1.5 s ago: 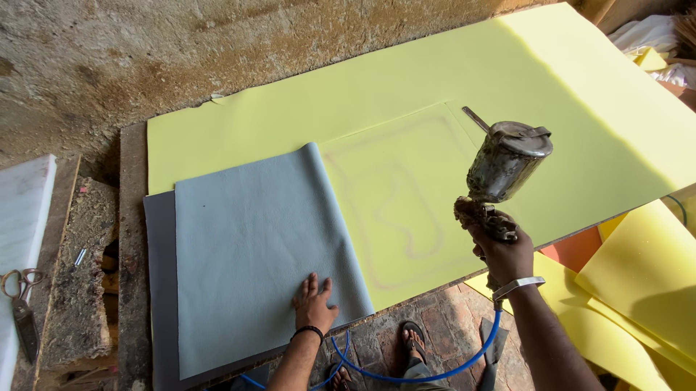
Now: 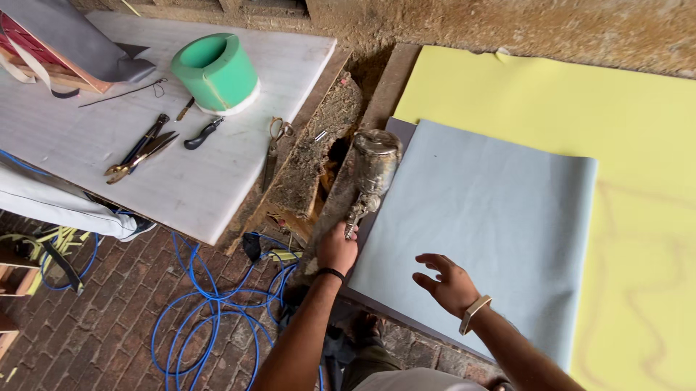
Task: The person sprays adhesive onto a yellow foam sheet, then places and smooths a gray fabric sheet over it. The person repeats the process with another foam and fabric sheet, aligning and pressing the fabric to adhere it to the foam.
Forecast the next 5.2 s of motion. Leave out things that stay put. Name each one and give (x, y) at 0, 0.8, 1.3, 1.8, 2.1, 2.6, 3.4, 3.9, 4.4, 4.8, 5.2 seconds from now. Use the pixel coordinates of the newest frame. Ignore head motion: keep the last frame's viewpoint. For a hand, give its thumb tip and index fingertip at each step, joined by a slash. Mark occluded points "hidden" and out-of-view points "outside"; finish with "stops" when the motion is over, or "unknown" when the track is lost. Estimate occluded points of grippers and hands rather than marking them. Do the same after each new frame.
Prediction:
metal adhesive spray gun: (371, 177) (330, 171) (335, 166) stops
gray fabric sheet: (484, 234) (457, 224) (468, 236) (450, 247) (491, 268) (492, 270) (520, 253) (526, 255) (545, 251) (550, 240) (525, 234)
left hand: (350, 234)/(351, 229) (319, 220)/(319, 211) (364, 229)/(366, 213) (452, 320)/(459, 281) (476, 327)/(479, 296) (549, 370)/(544, 336) (672, 384)/(687, 353) (585, 308)/(574, 275) (678, 267)/(683, 248) outside (655, 237)/(657, 215)
right hand: (415, 275)/(417, 259) (360, 291)/(379, 255) (428, 281)/(432, 267) (595, 388)/(603, 373) outside outside outside (618, 364)/(630, 337) (651, 292)/(665, 278) (695, 255)/outside (689, 243)/outside

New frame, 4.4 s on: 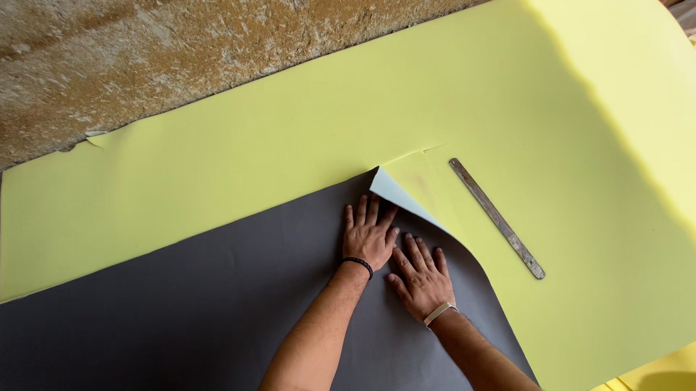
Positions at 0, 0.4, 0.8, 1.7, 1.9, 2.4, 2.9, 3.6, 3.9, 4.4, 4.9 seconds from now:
gray fabric sheet: (283, 310) (290, 283) (262, 299) (260, 313) (254, 331) (257, 337) (250, 346) (256, 302) (255, 297) (256, 320) (239, 339)
left hand: (397, 228)/(393, 202) (406, 186)/(408, 163) (371, 204)/(362, 178) (324, 268)/(299, 241) (381, 344)/(358, 309) outside (299, 385)/(270, 349) (267, 239)/(246, 213) (268, 235)/(246, 210) (300, 304)/(273, 275) outside
right hand: (388, 276)/(395, 246) (406, 200)/(413, 171) (397, 189)/(412, 155) (442, 312)/(475, 279) (459, 371)/(491, 336) outside/(465, 353) (350, 376)/(366, 324) (309, 221)/(327, 184) (309, 212)/(328, 177) (319, 283)/(331, 244) outside/(396, 382)

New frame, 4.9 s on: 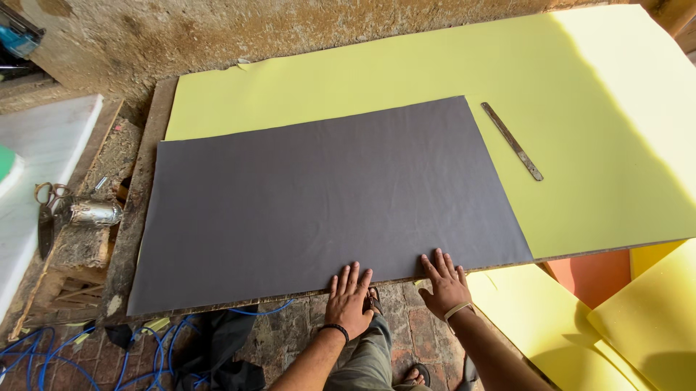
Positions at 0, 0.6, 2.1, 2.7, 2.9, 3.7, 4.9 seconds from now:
gray fabric sheet: (321, 206) (319, 214) outside outside outside hidden hidden
rectangular yellow foam panel: hidden (303, 285) outside hidden hidden hidden hidden
flat metal blade: (512, 141) (512, 141) (512, 141) (512, 141) (512, 141) (512, 141) (484, 131)
left hand: (369, 311)/(367, 271) (282, 271)/(292, 284) outside outside (365, 369)/(365, 370) (330, 233)/(337, 236) (368, 200)/(369, 205)
right hand: (419, 287)/(425, 255) (397, 285)/(399, 289) outside outside outside (447, 308)/(440, 304) (482, 172)/(482, 168)

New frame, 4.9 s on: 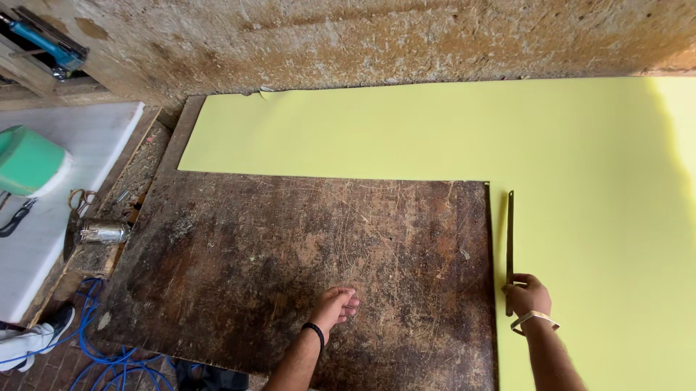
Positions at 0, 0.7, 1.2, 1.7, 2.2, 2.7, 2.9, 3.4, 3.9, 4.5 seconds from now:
L-shaped yellow foam sheet: (533, 141) (533, 141) (533, 141) (533, 141) (453, 127) (439, 124) (425, 137) (578, 303) (650, 313) (628, 262)
flat metal blade: (510, 252) (253, 257) (168, 242) (161, 238) (161, 238) hidden hidden hidden hidden hidden
left hand: (351, 291)/(354, 293) (271, 262)/(273, 260) (187, 256)/(186, 255) (219, 183)/(216, 177) (231, 161)/(229, 167) (244, 156)/(246, 142) (279, 217)/(293, 206) (397, 386)/(414, 375) (496, 325)/(479, 291) (509, 267)/(495, 262)
right hand: (506, 286)/(510, 278) (280, 289)/(282, 281) (260, 281)/(261, 279) (271, 278)/(273, 278) (291, 289)/(291, 288) (291, 277)/(292, 277) (294, 270)/(304, 267) outside/(480, 383) outside outside

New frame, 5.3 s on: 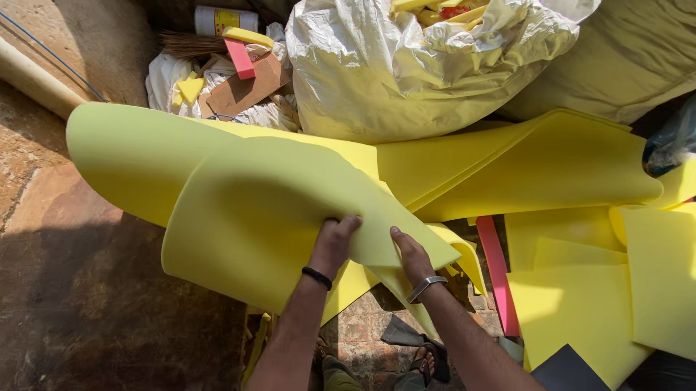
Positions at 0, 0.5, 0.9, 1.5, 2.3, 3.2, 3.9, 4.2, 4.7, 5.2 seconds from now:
L-shaped yellow foam sheet: (272, 206) (506, 226) outside (591, 282) stops
large yellow foam sheet: (511, 168) (511, 168) (511, 168) (511, 168) (441, 166) (462, 106) (487, 81) (502, 82) outside outside
left hand: (359, 216)/(362, 228) (594, 358)/(547, 337) (483, 316)/(478, 301) (412, 218)/(408, 218) (404, 229)/(404, 233) (381, 117)/(380, 128) (378, 50)/(367, 64) (382, 39)/(368, 53) outside unknown
right hand: (391, 230)/(396, 229) (585, 274)/(573, 270) (684, 295)/outside (507, 206)/(510, 213) (459, 183)/(471, 178) (485, 123)/(485, 129) (628, 45)/(640, 36) (642, 24)/(650, 20) outside outside

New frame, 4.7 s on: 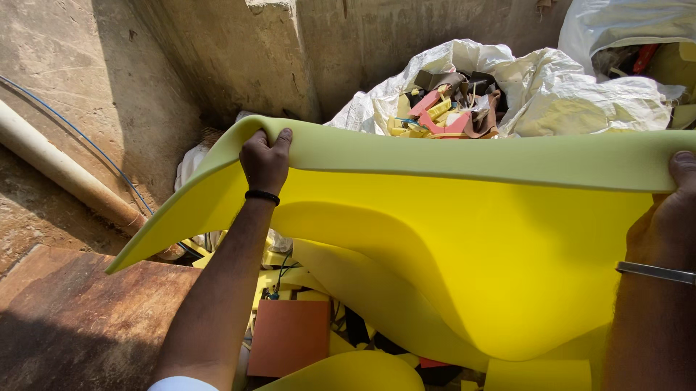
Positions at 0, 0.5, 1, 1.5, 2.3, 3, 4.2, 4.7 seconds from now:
large yellow foam sheet: (457, 228) (246, 158) (5, 316) outside outside outside outside outside
left hand: (289, 131)/(282, 146) outside outside outside outside outside outside outside
right hand: (655, 162)/(670, 149) (223, 54)/(217, 13) (135, 303)/(136, 296) (138, 336)/(143, 329) (114, 381)/(123, 376) outside outside outside

